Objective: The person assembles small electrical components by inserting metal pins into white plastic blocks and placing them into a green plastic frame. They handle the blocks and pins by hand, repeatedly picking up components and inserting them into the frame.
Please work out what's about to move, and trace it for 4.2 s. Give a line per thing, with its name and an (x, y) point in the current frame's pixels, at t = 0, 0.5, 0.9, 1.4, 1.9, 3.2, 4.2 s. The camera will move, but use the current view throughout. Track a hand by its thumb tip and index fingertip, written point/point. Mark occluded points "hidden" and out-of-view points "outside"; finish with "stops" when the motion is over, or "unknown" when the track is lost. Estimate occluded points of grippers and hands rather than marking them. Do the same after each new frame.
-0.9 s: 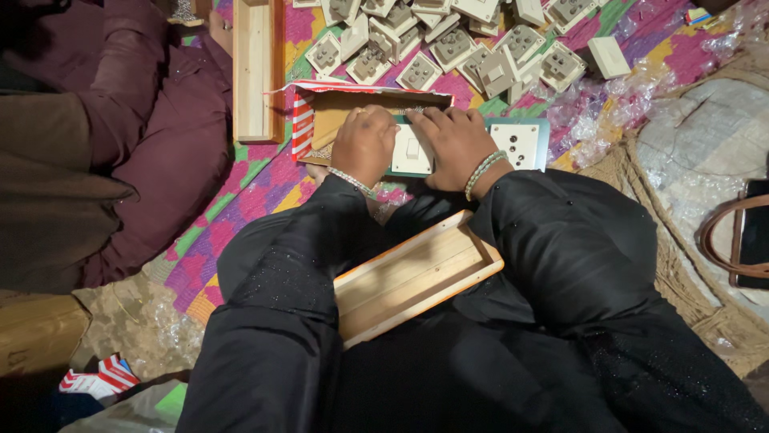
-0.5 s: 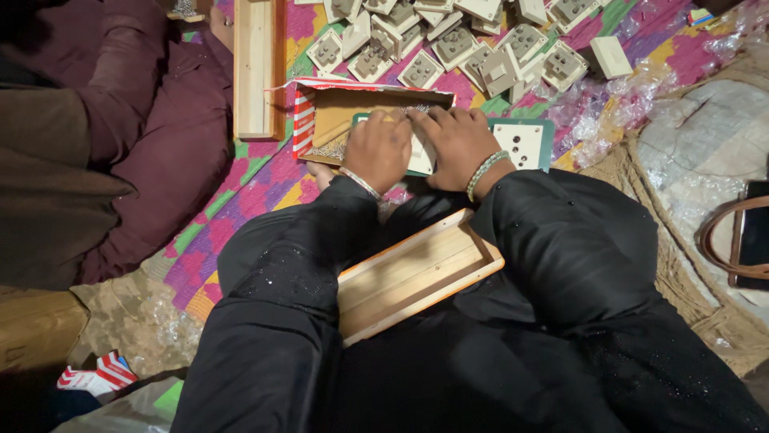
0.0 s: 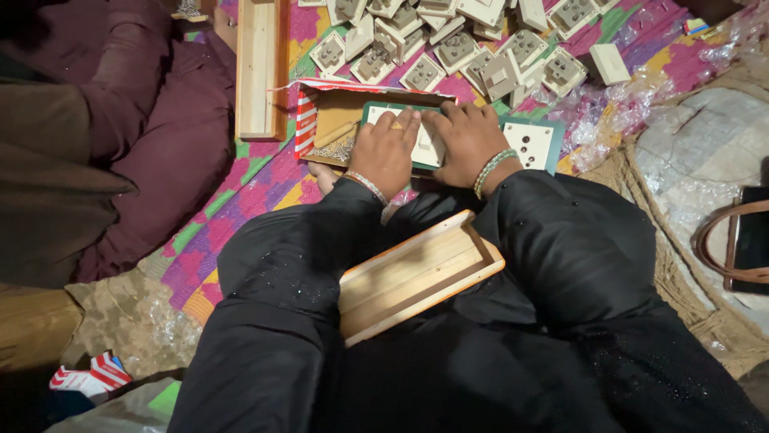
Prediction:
green plastic frame with white switches and sockets: (461, 142) (475, 131) (468, 132) (470, 130) (469, 131) (468, 126) (430, 129)
left hand: (405, 143)/(413, 112) (358, 121)/(358, 113) (366, 146)/(366, 144) (357, 120)/(357, 118) (405, 137)/(403, 134) (413, 152)/(423, 128) (384, 158)/(397, 92)
right hand: (438, 170)/(427, 109) (445, 169)/(443, 97) (446, 165)/(436, 95) (445, 164)/(440, 94) (443, 168)/(437, 94) (449, 160)/(445, 96) (463, 164)/(446, 95)

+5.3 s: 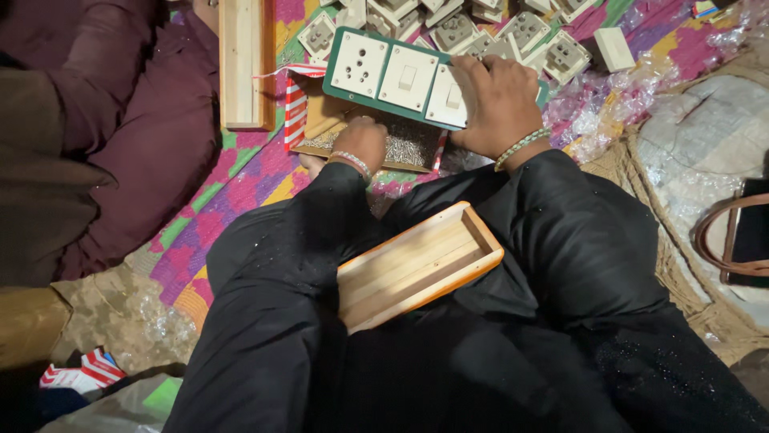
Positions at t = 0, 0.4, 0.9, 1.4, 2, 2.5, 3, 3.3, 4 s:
green plastic frame with white switches and sockets: (435, 85) (437, 93) (425, 107) (432, 104) (425, 100) (428, 96) (411, 118) (405, 125) (404, 137)
left hand: (377, 138)/(378, 140) (379, 129)/(381, 127) (404, 127)/(404, 125) (414, 138)/(407, 131) (372, 147)/(365, 150) (370, 147)/(368, 148) (383, 104)/(379, 100) (384, 105)/(383, 103) (387, 116)/(379, 100)
right hand: (454, 135)/(459, 59) (452, 139)/(453, 66) (447, 146)/(439, 83) (448, 142)/(441, 78) (449, 138)/(437, 75) (448, 134)/(441, 74) (441, 150)/(423, 95) (433, 152)/(411, 103) (434, 162)/(406, 112)

